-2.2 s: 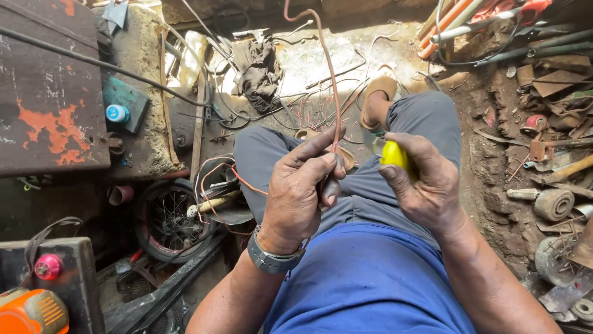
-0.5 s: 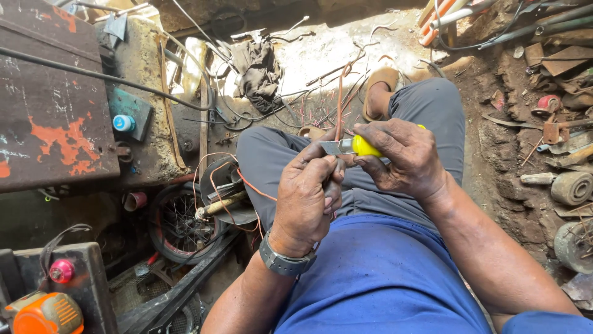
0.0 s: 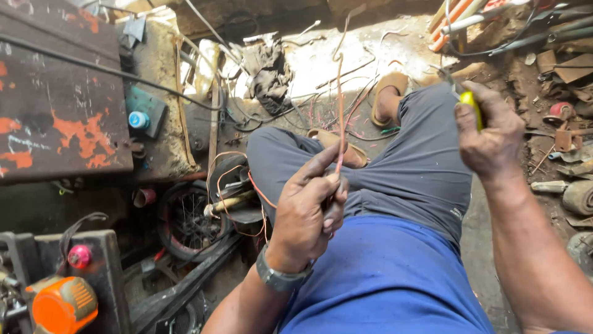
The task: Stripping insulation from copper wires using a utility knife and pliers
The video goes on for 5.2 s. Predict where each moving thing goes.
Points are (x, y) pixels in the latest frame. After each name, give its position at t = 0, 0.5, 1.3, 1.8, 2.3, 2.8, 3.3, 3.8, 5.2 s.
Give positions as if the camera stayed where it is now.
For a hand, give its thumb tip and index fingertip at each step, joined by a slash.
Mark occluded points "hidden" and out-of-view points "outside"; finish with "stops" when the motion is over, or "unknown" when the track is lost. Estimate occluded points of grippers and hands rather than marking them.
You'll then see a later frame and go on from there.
yellow utility knife: (468, 104) (381, 174) (449, 102) (400, 175) (393, 176) (404, 173) (408, 165) (466, 112) (376, 171)
long copper wire with pink insulation: (339, 165) (352, 164) (381, 210) (363, 181) (363, 168) (362, 177) (365, 177) (369, 199) (356, 173)
left hand: (334, 179)/(345, 144) (341, 183)/(354, 148) (364, 239)/(383, 195) (353, 195)/(367, 160) (352, 190)/(365, 157) (354, 188)/(363, 153) (361, 191)/(368, 157) (360, 218)/(375, 178) (349, 193)/(362, 144)
right hand: (464, 101)/(465, 87) (360, 181)/(361, 162) (429, 90)/(431, 82) (381, 177)/(383, 157) (369, 181)/(372, 163) (388, 177)/(382, 161) (386, 167)/(383, 154) (444, 100)/(443, 104) (355, 180)/(361, 185)

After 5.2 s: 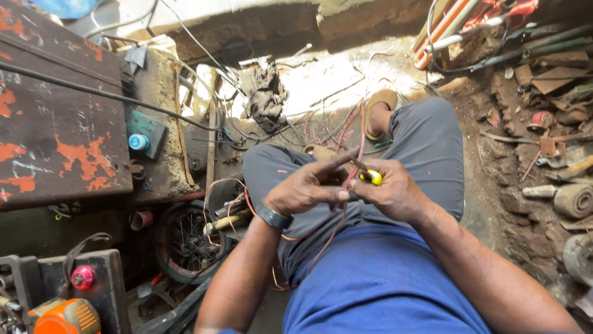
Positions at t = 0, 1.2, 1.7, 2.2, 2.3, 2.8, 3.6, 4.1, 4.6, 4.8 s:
yellow utility knife: (371, 175) (374, 185) (385, 168) (399, 156) (403, 158) (386, 182) (386, 175) (476, 120) (382, 185) (383, 180)
long copper wire with pink insulation: (351, 178) (356, 165) (340, 152) (372, 176) (371, 177) (362, 170) (361, 165) (352, 183) (355, 173) (355, 170)
left hand: (346, 198)/(356, 150) (324, 130)/(332, 119) (344, 155)/(345, 127) (365, 186)/(370, 162) (363, 187)/(370, 162) (355, 186)/(361, 155) (355, 182)/(362, 154) (346, 195)/(355, 170) (343, 189)/(352, 163) (345, 187)/(353, 159)
right hand: (350, 185)/(357, 189) (356, 176)/(356, 173) (371, 151)/(364, 152) (389, 133)/(391, 127) (393, 131)/(392, 130) (372, 186)/(369, 168) (371, 175)/(369, 164) (467, 113)/(468, 111) (365, 186)/(362, 173) (366, 182)/(364, 167)

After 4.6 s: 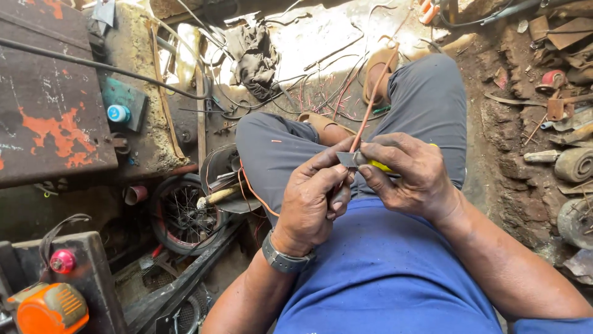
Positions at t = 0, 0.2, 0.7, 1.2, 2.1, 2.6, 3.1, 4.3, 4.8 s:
yellow utility knife: (382, 163) (383, 158) (442, 71) (372, 154) (386, 161) (400, 147) (403, 117) (401, 110) (427, 108)
long copper wire with pink insulation: (353, 150) (353, 148) (363, 185) (337, 148) (357, 144) (340, 140) (354, 162) (290, 185) (290, 164)
left hand: (340, 168)/(350, 139) (342, 166)/(351, 135) (349, 206)/(367, 171) (325, 144)/(339, 109) (314, 97)/(341, 107) (335, 147)/(343, 115) (352, 176)/(359, 156) (285, 196)/(288, 187) (289, 173)/(298, 164)
right hand: (363, 165)/(361, 151) (365, 160)/(363, 144) (425, 61)/(427, 63) (341, 166)/(349, 155) (354, 158)/(360, 162) (372, 142)/(374, 127) (377, 118)/(383, 119) (394, 114)/(390, 106) (424, 103)/(421, 88)

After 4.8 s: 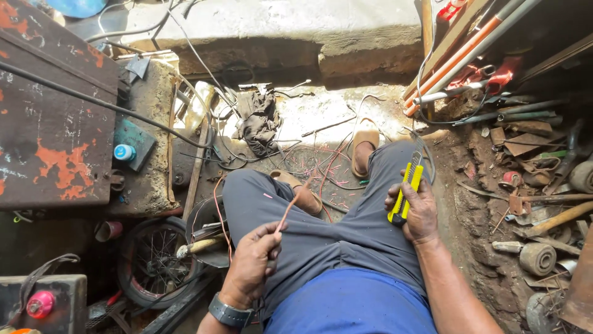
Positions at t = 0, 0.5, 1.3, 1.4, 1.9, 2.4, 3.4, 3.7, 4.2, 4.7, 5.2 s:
yellow utility knife: (408, 188) (407, 191) (352, 210) (348, 213) (345, 215) (347, 210) (348, 219) (341, 227) (387, 171) (360, 222) (355, 225)
long copper wire with pink insulation: (280, 226) (301, 202) (317, 206) (318, 201) (319, 205) (319, 208) (310, 223) (316, 219) (324, 243) (317, 232) (324, 223)
left hand: (277, 236)/(287, 227) (299, 212)/(306, 192) (311, 221)/(317, 189) (311, 221)/(320, 188) (312, 225)/(323, 190) (314, 223)/(319, 192) (306, 235)/(314, 206) (312, 239)/(321, 205) (318, 270)/(332, 229) (313, 243)/(324, 210) (318, 240)/(327, 207)
right hand: (405, 184)/(403, 170) (417, 182)/(405, 171) (340, 221)/(345, 193) (339, 222)/(340, 197) (338, 223)/(338, 199) (340, 217)/(340, 194) (343, 227)/(340, 204) (333, 233)/(333, 211) (383, 169)/(381, 161) (347, 223)/(346, 204) (338, 225)/(337, 211)

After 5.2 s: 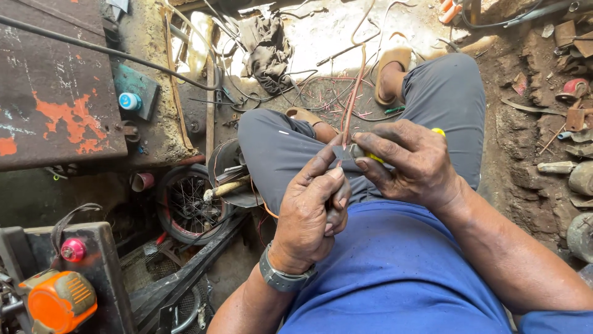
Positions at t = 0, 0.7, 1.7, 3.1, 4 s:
yellow utility knife: (378, 153) (420, 81) (380, 144) (383, 158) (414, 49)
long copper wire with pink insulation: (342, 153) (346, 165) (343, 156) (352, 157) (353, 185)
left hand: (336, 172)/(345, 136) (336, 174)/(353, 147) (337, 167)/(347, 135) (346, 179)/(355, 137) (340, 222)/(350, 173)
right hand: (358, 155)/(356, 139) (408, 80)/(408, 69) (360, 147)/(360, 127) (363, 161)/(364, 140) (401, 43)/(402, 46)

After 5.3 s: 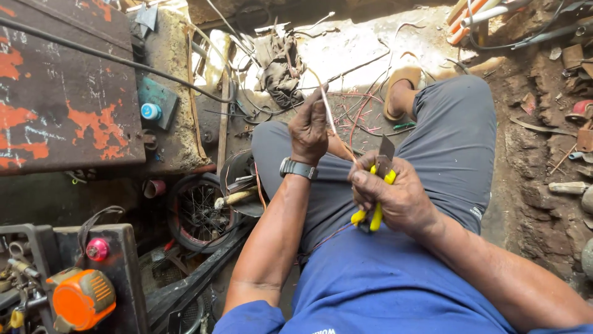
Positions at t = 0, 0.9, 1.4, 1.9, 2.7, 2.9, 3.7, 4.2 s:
yellow utility knife: (377, 190) (389, 163) (387, 184) (383, 168) (399, 176) (400, 176) (402, 193) (386, 184)
long copper wire with pink insulation: (352, 160) (337, 169) (357, 175) (352, 172) (347, 170) (351, 165) (393, 148) (359, 168)
left hand: (322, 105)/(324, 89) (339, 178)/(340, 142) (360, 199)/(365, 151) (353, 187)/(356, 144) (346, 181)/(350, 148) (344, 166)/(351, 137) (369, 139)/(373, 132) (334, 114)/(343, 98)
right hand: (355, 175)/(357, 178) (382, 170)/(379, 155) (376, 186)/(367, 172) (369, 169)/(365, 157) (403, 141)/(394, 145) (395, 157)/(384, 152) (401, 160)/(392, 156) (361, 184)/(359, 183)

